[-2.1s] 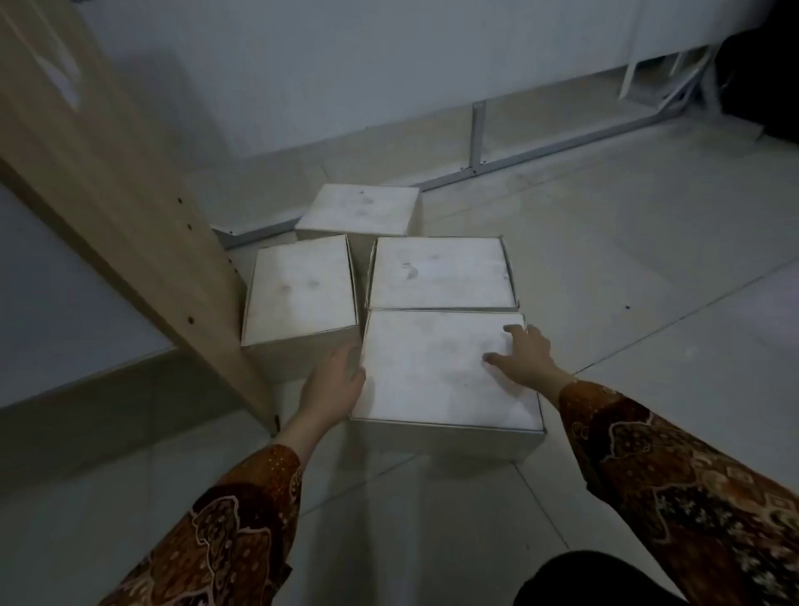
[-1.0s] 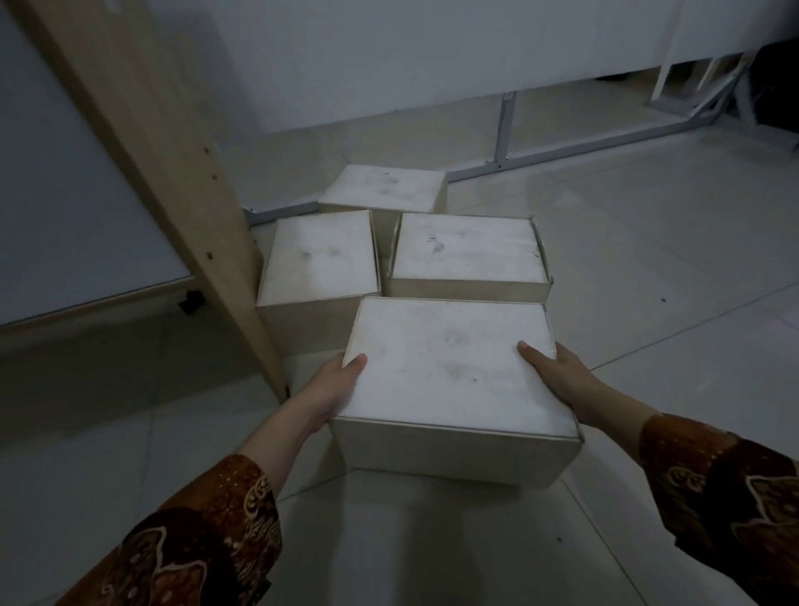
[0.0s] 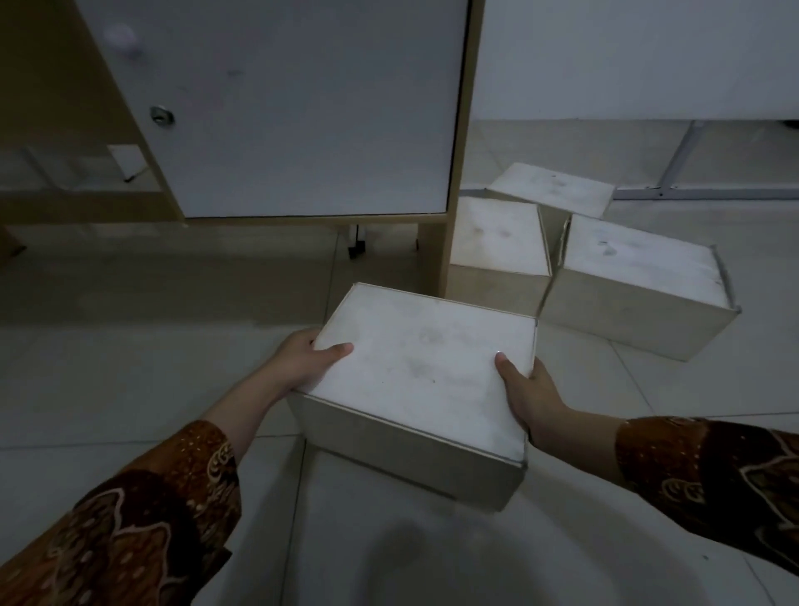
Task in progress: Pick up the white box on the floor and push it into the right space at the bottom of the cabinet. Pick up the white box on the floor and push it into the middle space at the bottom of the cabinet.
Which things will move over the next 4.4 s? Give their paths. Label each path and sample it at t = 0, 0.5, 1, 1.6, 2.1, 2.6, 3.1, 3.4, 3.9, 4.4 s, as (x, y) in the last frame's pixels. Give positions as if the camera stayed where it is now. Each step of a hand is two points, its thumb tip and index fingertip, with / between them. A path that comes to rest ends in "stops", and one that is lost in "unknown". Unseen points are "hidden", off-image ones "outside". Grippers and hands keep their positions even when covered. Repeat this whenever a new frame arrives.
white cardboard box: (415, 390) (395, 368) (381, 352) (375, 356) (380, 353) (371, 341) (371, 321) (370, 291) (372, 280) (383, 286)
left hand: (350, 345)/(343, 339) (352, 312)/(344, 306) (345, 287)/(340, 277) (356, 359)/(324, 332) (339, 358)/(300, 345) (350, 360)/(338, 342) (373, 377)/(351, 342) (374, 340)/(353, 307) (375, 313)/(353, 278) (474, 337)/(479, 325)
right hand: (498, 350)/(510, 350) (473, 374)/(500, 371) (416, 385)/(463, 379) (432, 347)/(452, 328) (435, 359)/(454, 334) (413, 399)/(412, 356) (421, 397)/(400, 359) (410, 373)/(401, 323) (401, 357)/(397, 298) (518, 301)/(517, 289)

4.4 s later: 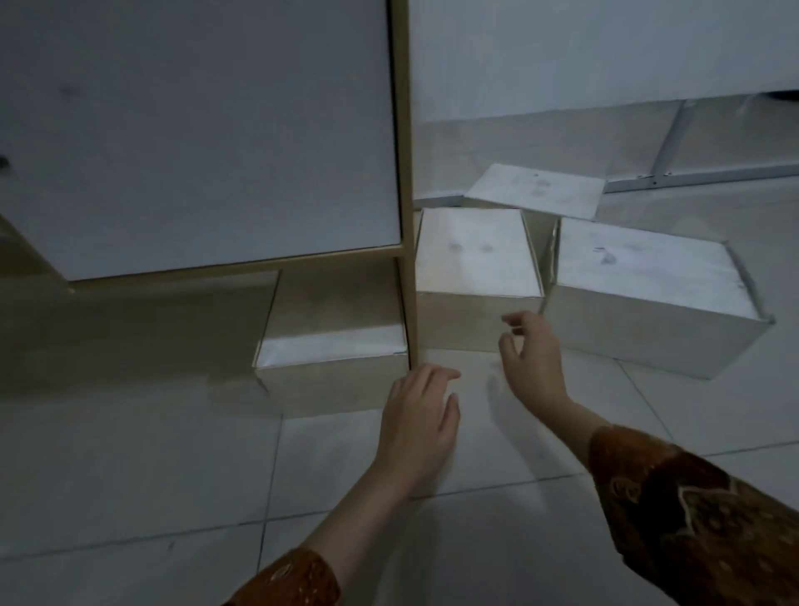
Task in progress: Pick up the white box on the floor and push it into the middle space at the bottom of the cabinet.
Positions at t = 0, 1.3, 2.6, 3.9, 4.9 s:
white cardboard box: (477, 271) (512, 324) (517, 374) (124, 524) (213, 409)
left hand: (454, 394)/(459, 374) (479, 336)/(434, 328) (486, 367)/(442, 357) outside (103, 437)/(99, 419)
right hand: (506, 336)/(504, 320) (589, 322)/(589, 341) (593, 370)/(595, 341) (134, 534)/(134, 529) (221, 424)/(243, 388)

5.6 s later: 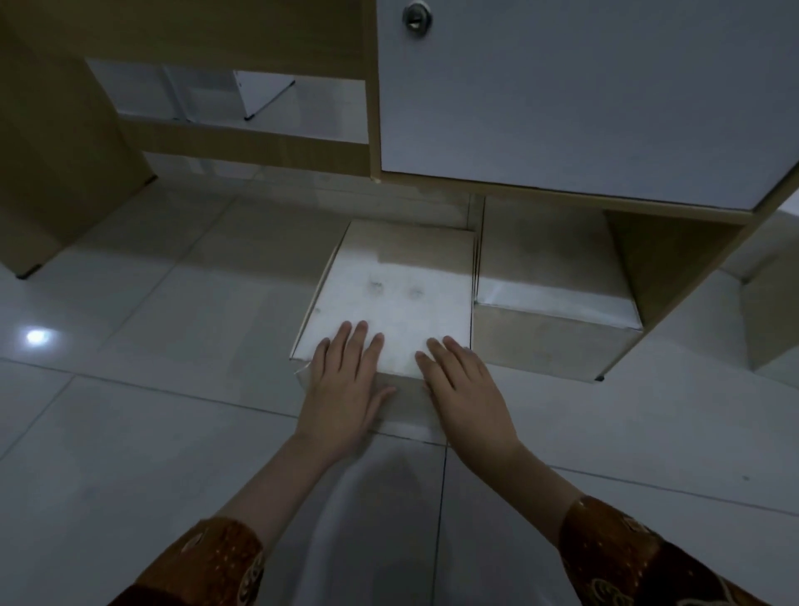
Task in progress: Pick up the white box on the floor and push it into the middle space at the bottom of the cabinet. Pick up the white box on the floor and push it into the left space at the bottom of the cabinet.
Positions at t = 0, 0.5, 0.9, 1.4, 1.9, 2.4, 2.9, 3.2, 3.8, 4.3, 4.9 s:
white cardboard box: (390, 315) (402, 263) (405, 259) (414, 263) stops
white cardboard box: (774, 312) (774, 312) (774, 312) (774, 312) (774, 312) (774, 312) (749, 357) (731, 391) (703, 408) (668, 423) (590, 439)
left hand: (389, 389)/(371, 345) (405, 314)/(393, 268) (408, 303)/(395, 257) (458, 353)/(434, 291) outside outside outside outside (783, 344)/(752, 346) outside (657, 409)/(662, 436)
right hand: (444, 402)/(428, 360) (431, 339)/(437, 285) (446, 335)/(438, 277) (562, 439)/(544, 377) outside outside outside outside outside outside outside

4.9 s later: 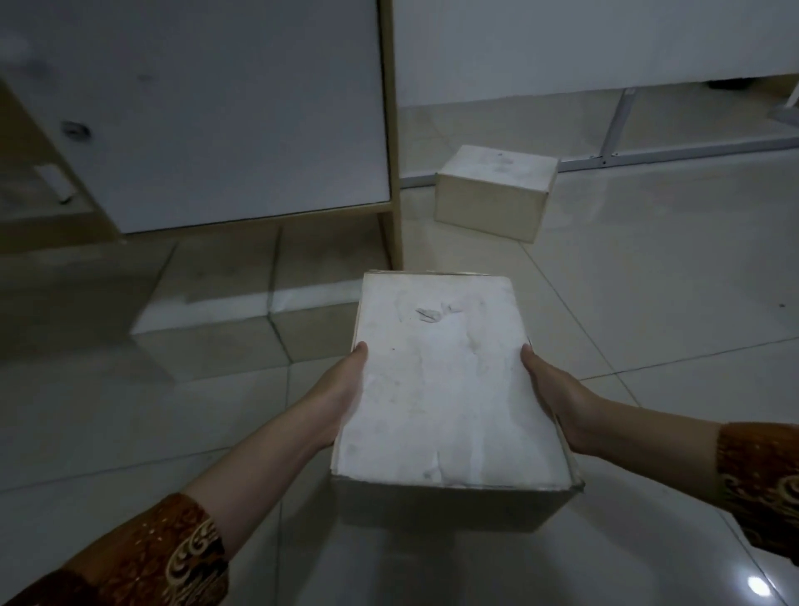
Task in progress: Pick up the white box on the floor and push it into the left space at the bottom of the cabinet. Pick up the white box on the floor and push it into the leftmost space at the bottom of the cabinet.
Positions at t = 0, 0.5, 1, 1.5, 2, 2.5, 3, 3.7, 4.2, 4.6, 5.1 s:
white cardboard box: (447, 394) (279, 431) (100, 470) (90, 434) (92, 390) (79, 396) (102, 351) (118, 310) (100, 319) stops
left hand: (366, 347)/(391, 364) (135, 412)/(174, 420) outside outside outside (9, 488)/outside (47, 417)/(26, 384) (80, 362)/(52, 333) (123, 366)/(120, 321) (298, 312)/(299, 282) (473, 255)/(465, 233)
right hand: (521, 346)/(494, 366) (327, 368)/(323, 382) (98, 403)/(111, 391) (79, 385)/(100, 373) outside/(10, 429) (53, 504)/(30, 456) (83, 422)/(46, 388) (113, 377)/(73, 331) (174, 381)/(144, 341) (368, 328)/(360, 297) (509, 256)/(503, 246)

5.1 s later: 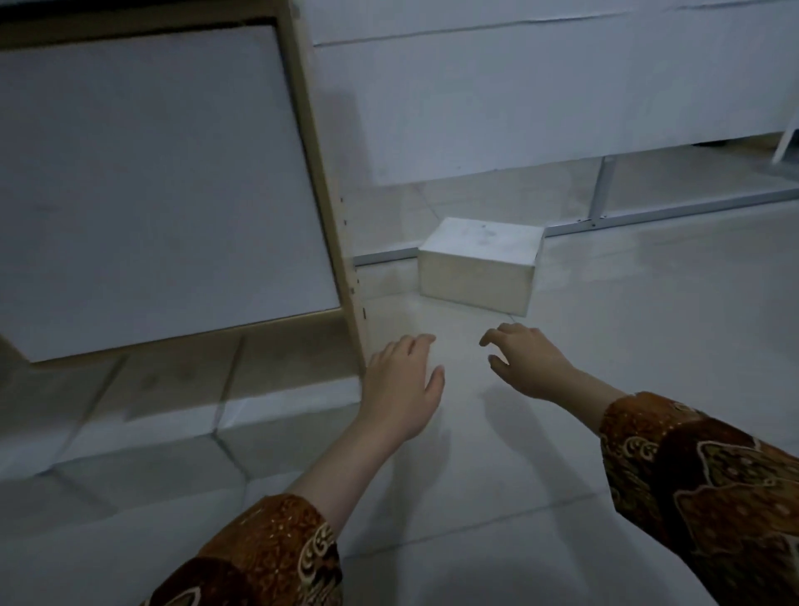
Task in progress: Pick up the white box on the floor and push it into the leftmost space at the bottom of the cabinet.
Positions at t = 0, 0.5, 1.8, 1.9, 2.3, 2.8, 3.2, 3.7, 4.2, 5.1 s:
white cardboard box: (481, 261) (481, 261) (510, 293) (512, 296) (520, 332) (522, 354) (527, 392) (517, 506) (299, 596) outside
left hand: (441, 362)/(433, 334) (474, 298)/(464, 281) (496, 304)/(488, 302) (487, 307)/(481, 302) (462, 337)/(467, 343) (489, 345)/(483, 346) (484, 384)/(476, 384) (442, 497)/(434, 478) outside outside
right hand: (489, 353)/(483, 339) (526, 288)/(530, 260) (563, 290)/(576, 286) (561, 294)/(576, 291) (559, 309)/(574, 324) (558, 328)/(559, 328) (576, 358)/(574, 358) (573, 458)/(571, 461) (340, 516)/(349, 500) outside

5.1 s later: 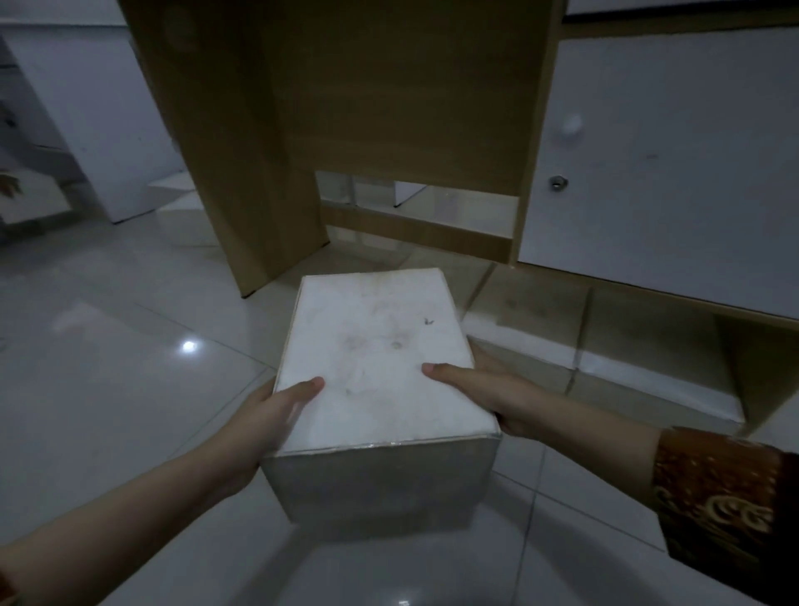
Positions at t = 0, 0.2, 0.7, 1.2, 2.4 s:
white cardboard box: (378, 387) (325, 360) (286, 351) (287, 340) (336, 278)
left hand: (323, 380)/(321, 377) (274, 353)/(269, 355) (252, 348)/(250, 349) (270, 369)/(274, 354) (318, 328)/(320, 282)
right hand: (420, 364)/(429, 337) (358, 339)/(365, 315) (314, 330)/(328, 316) (305, 370)/(313, 350) (340, 311)/(337, 284)

